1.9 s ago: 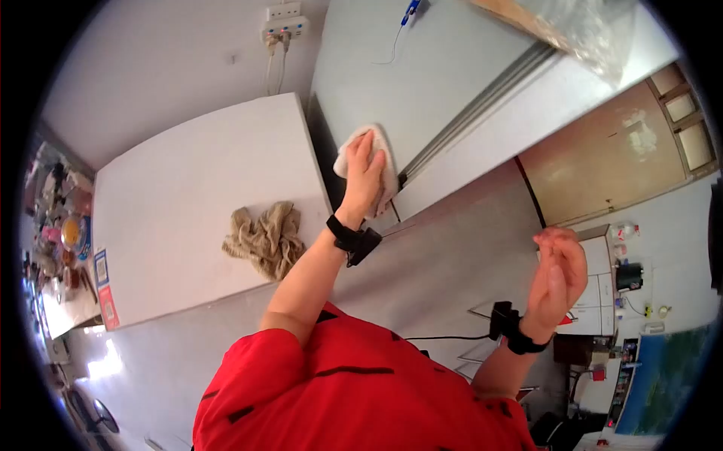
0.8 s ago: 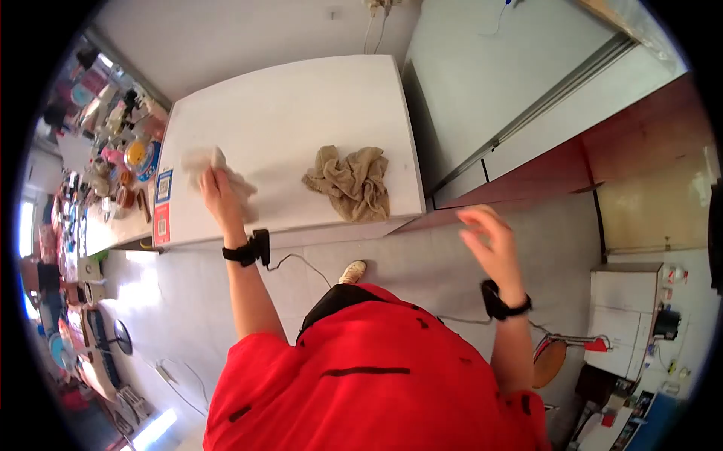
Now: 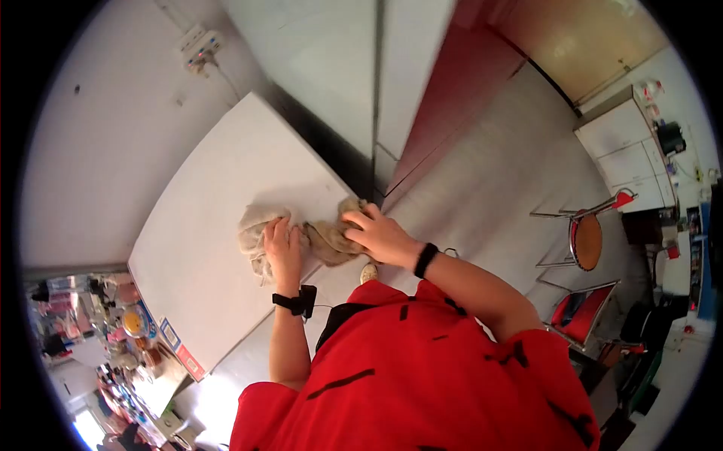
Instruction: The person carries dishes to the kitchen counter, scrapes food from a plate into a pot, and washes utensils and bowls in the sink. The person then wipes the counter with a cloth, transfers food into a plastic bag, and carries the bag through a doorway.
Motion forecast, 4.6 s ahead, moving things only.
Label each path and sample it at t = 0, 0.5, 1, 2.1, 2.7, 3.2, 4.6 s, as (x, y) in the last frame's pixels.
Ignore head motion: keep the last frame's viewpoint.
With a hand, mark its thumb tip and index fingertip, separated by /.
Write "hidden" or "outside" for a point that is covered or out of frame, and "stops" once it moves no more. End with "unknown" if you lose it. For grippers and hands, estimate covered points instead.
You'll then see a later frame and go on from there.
white cloth: (262, 233) (591, 175) (544, 149) (587, 62) (538, 31) (546, 18) (530, 31)
tan rag: (337, 235) (627, 218) (654, 170) (624, 67) (604, 44) (578, 20) (540, 10)
left hand: (294, 228)/(287, 215) (595, 167)/(578, 157) (545, 146)/(539, 147) (582, 53)/(580, 54) (539, 30)/(533, 28) (552, 24)/(550, 22) (533, 31)/(528, 30)
right hand: (364, 241)/(353, 234) (630, 222)/(628, 215) (657, 174)/(654, 169) (627, 69)/(624, 66) (607, 44)/(605, 44) (582, 21)/(580, 21) (535, 13)/(530, 8)

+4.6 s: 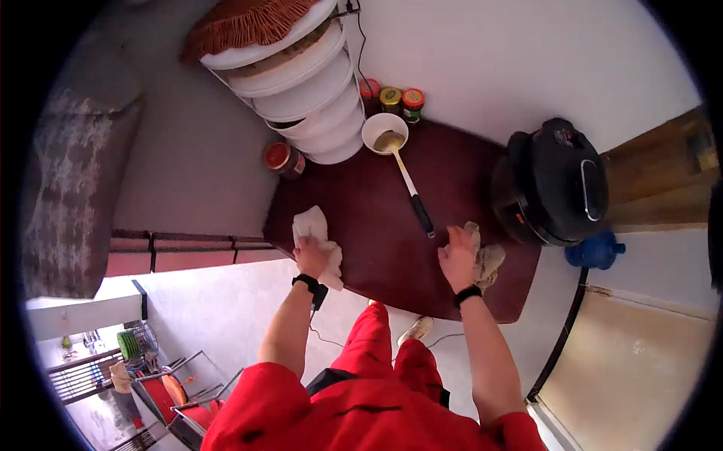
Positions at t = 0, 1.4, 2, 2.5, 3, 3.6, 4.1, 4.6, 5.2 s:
metal ladle with black handle: (408, 183) (461, 194) (507, 294) (502, 383) (505, 333) (507, 318) (487, 279) (473, 318) (499, 325)
small white bowl with yellow scraps: (385, 134) (388, 134) (440, 281) (435, 396) (425, 355) (427, 335) (426, 298) (412, 340) (428, 370)
white bowl of green beans: hidden hidden hidden hidden hidden (240, 150) (385, 306) (410, 381) (425, 386)
left hand: (326, 250)/(316, 238) (373, 126)/(369, 115) (391, 352)/(411, 317) outside (209, 146)/(217, 133) (225, 166)/(237, 154) (352, 318)/(377, 287) (382, 380)/(405, 357) (320, 284)/(314, 254)
right hand: (444, 246)/(453, 224) (449, 219)/(440, 223) (447, 416)/(456, 406) outside (384, 450)/(400, 434) (383, 423)/(398, 410) (437, 369)/(447, 366) (427, 386)/(433, 381) (431, 403)/(444, 391)

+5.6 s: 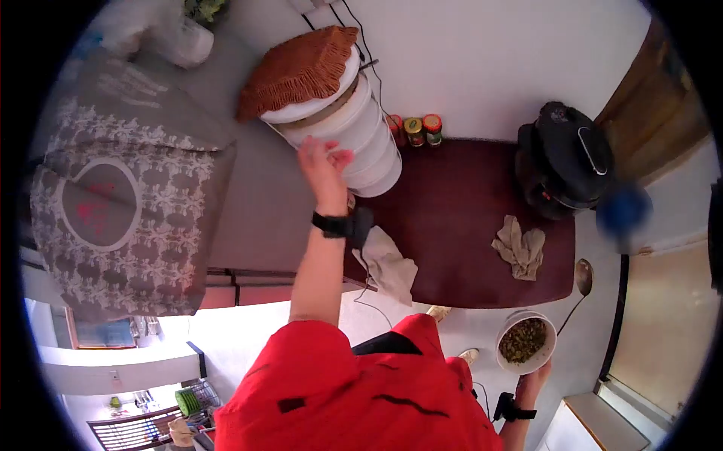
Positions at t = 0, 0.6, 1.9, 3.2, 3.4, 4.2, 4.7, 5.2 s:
white cloth: (387, 265) (387, 265) (387, 265) (442, 261) (441, 262) (479, 294) (573, 349) (640, 412)
metal ladle with black handle: (576, 302) (595, 354) (560, 285) (590, 316) (593, 328) (638, 366) hidden hidden
white bowl of green beans: (525, 342) (533, 389) (523, 312) (550, 342) (552, 352) (603, 392) outside outside
white plate of food with spoon: hidden hidden (491, 261) (499, 256) (494, 258) (549, 281) (634, 374) hidden
left hand: (323, 141)/(319, 137) (301, 134)/(305, 126) (477, 272)/(479, 267) (489, 257)/(477, 256) (481, 262)/(477, 258) (553, 307)/(552, 295) (634, 397)/(639, 383) unknown
right hand: (532, 350)/(539, 338) (540, 399)/(547, 382) (535, 320)/(537, 315) (557, 349)/(560, 342) (560, 358)/(562, 352) (604, 403)/(606, 397) outside unknown

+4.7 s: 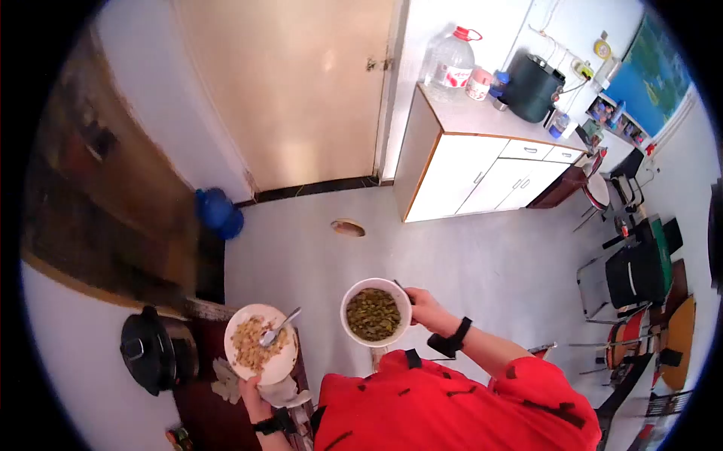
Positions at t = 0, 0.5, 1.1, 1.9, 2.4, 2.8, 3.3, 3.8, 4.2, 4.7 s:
white cloth: (285, 393) (378, 162) (433, 91) (443, 85) (391, 59) (401, 55) (421, 77) (487, 95) (470, 111) (457, 111)
metal ladle with black handle: (356, 237) (497, 179) (504, 140) (516, 121) (509, 110) (519, 114) (542, 116) (546, 125) (545, 134) (521, 118)
small white bowl with yellow scraps: hidden hidden (465, 147) (485, 129) (477, 113) (486, 116) (500, 128) (514, 142) (525, 153) (501, 143)
white bowl of green beans: (375, 312) (482, 217) (483, 151) (501, 133) (491, 116) (501, 120) (528, 126) (538, 141) (539, 153) (517, 140)
white plate of food with spoon: (261, 344) (387, 151) (448, 103) (471, 107) (471, 107) (471, 107) (471, 107) (471, 107) (467, 112) (463, 118)
beige wooden door: (294, 90) (294, 90) (294, 90) (294, 90) (294, 90) (364, 24) (382, 29) (146, 156) stops
left hand: (257, 375)/(251, 360) (371, 140)/(374, 136) (437, 81)/(438, 82) (445, 79)/(442, 79) (389, 50)/(387, 48) (400, 49)/(398, 47) (408, 71)/(406, 67) (477, 85)/(477, 91) (472, 98)/(471, 103) (455, 99)/(455, 100)
right hand: (397, 304)/(394, 300) (493, 221)/(491, 220) (488, 153)/(487, 153) (507, 134)/(505, 135) (492, 118)/(491, 119) (503, 122)/(502, 123) (535, 130)/(534, 132) (545, 145)/(543, 144) (546, 155)/(543, 154) (524, 141)/(521, 140)

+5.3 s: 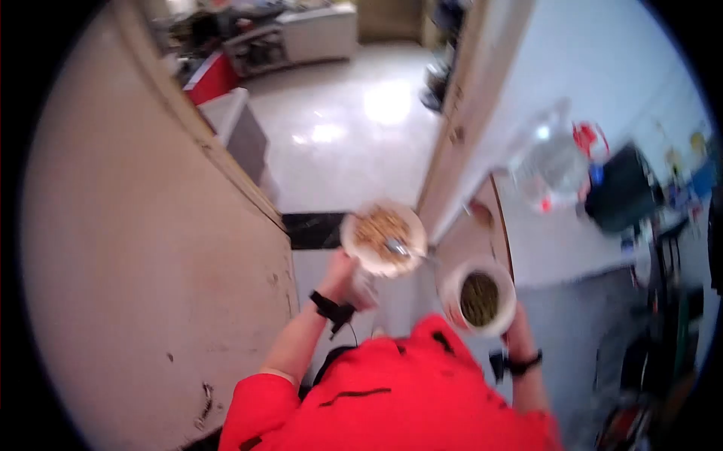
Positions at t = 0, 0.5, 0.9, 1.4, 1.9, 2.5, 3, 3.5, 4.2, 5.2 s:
white cloth: (361, 290) (274, 191) (288, 125) (275, 63) (294, 38) (293, 25) (302, 17) (297, 19) (288, 23) (298, 12)
metal ladle with black handle: (490, 239) (362, 112) (365, 58) (344, 38) (344, 18) (332, 10) (332, 4) (327, 3) (321, 11) (326, 15)
small white bowl with yellow scraps: (450, 295) (368, 123) (339, 72) (322, 44) (331, 23) (320, 14) hidden hidden hidden hidden
white bowl of green beans: (481, 299) (356, 142) (362, 77) (340, 49) (344, 26) (330, 16) (330, 9) (326, 7) (317, 15) (321, 18)
white plate of food with spoon: (384, 237) (286, 177) (285, 128) (285, 76) (296, 49) (298, 35) (304, 25) (294, 26) (284, 30) (285, 30)
left hand: (362, 258)/(368, 249) (270, 180)/(273, 177) (277, 119)/(278, 120) (272, 65)/(274, 66) (289, 40)/(290, 41) (291, 27)/(292, 27) (299, 19)/(300, 19) (293, 20)/(293, 21) (284, 24)/(286, 25) (314, 24)/(315, 25)
right hand: (504, 292)/(494, 282) (370, 137)/(369, 139) (372, 74)/(370, 77) (347, 46)/(344, 48) (349, 24)/(347, 25) (334, 14)/(333, 15) (333, 7)/(333, 8) (329, 5)/(328, 6) (319, 14)/(319, 14) (324, 16)/(324, 17)

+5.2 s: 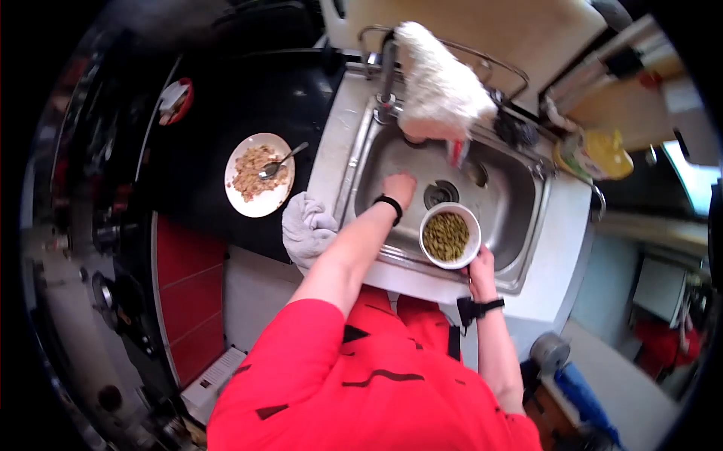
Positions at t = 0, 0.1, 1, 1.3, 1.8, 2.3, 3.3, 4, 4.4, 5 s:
metal ladle with black handle: (480, 192) (481, 196) (447, 192) (441, 187) (439, 189) (421, 195) (401, 238) (358, 280) (315, 301) (252, 251)
white bowl of green beans: (450, 236) (451, 243) (415, 220) (405, 220) (304, 208) (278, 237) (279, 237) (285, 242) (256, 267) (236, 385)
left hand: (406, 183)/(408, 184) (406, 183)/(407, 184) (381, 209)/(374, 187) (382, 218)/(388, 194) (291, 222)/(289, 196) (267, 252)/(263, 229) (269, 257)/(264, 226) (273, 264)/(272, 227) (248, 286)/(244, 253) (244, 402)/(232, 388)
right hand: (466, 244)/(463, 240) (465, 252)/(462, 247) (434, 228)/(435, 226) (429, 225)/(429, 220) (421, 227)/(424, 222) (406, 223)/(410, 218) (422, 267)/(419, 252) (394, 349)/(392, 313) (346, 360)/(343, 327) (295, 275)/(274, 262)

